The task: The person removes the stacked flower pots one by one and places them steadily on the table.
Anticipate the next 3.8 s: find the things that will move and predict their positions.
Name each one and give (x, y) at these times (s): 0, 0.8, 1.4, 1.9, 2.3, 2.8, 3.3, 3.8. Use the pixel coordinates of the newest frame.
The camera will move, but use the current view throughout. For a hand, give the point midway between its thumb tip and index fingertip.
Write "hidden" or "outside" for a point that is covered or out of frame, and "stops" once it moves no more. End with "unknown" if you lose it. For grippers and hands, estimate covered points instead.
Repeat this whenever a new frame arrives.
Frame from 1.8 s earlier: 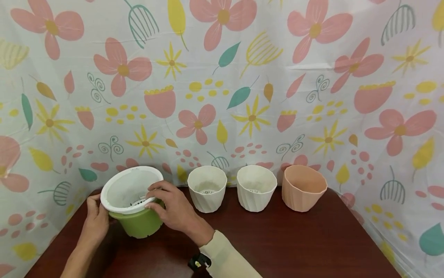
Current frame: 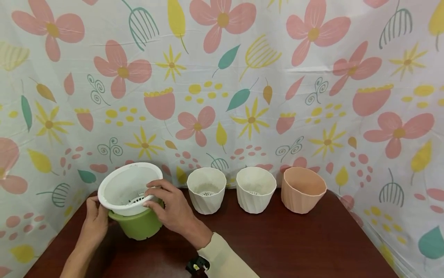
large white round-rimmed flower pot: (130, 189) (130, 187) (130, 184) (131, 182) (131, 179) (132, 178) (132, 176) (136, 173)
right hand: (151, 202) (151, 199) (152, 197) (152, 195) (154, 193) (156, 191) (156, 189) (162, 188)

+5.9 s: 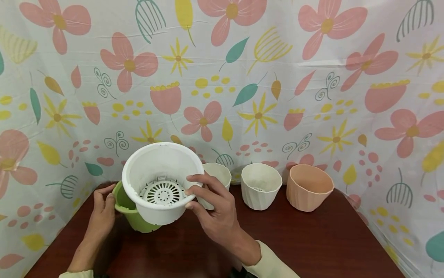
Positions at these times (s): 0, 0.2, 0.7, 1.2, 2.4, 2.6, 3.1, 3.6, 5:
large white round-rimmed flower pot: (163, 182) (166, 185) (171, 191) (179, 200) (201, 225) (200, 228) (199, 234) (202, 236) (202, 236)
right hand: (193, 201) (196, 204) (204, 210) (212, 220) (232, 245) (229, 249) (228, 254) (231, 256) (232, 250)

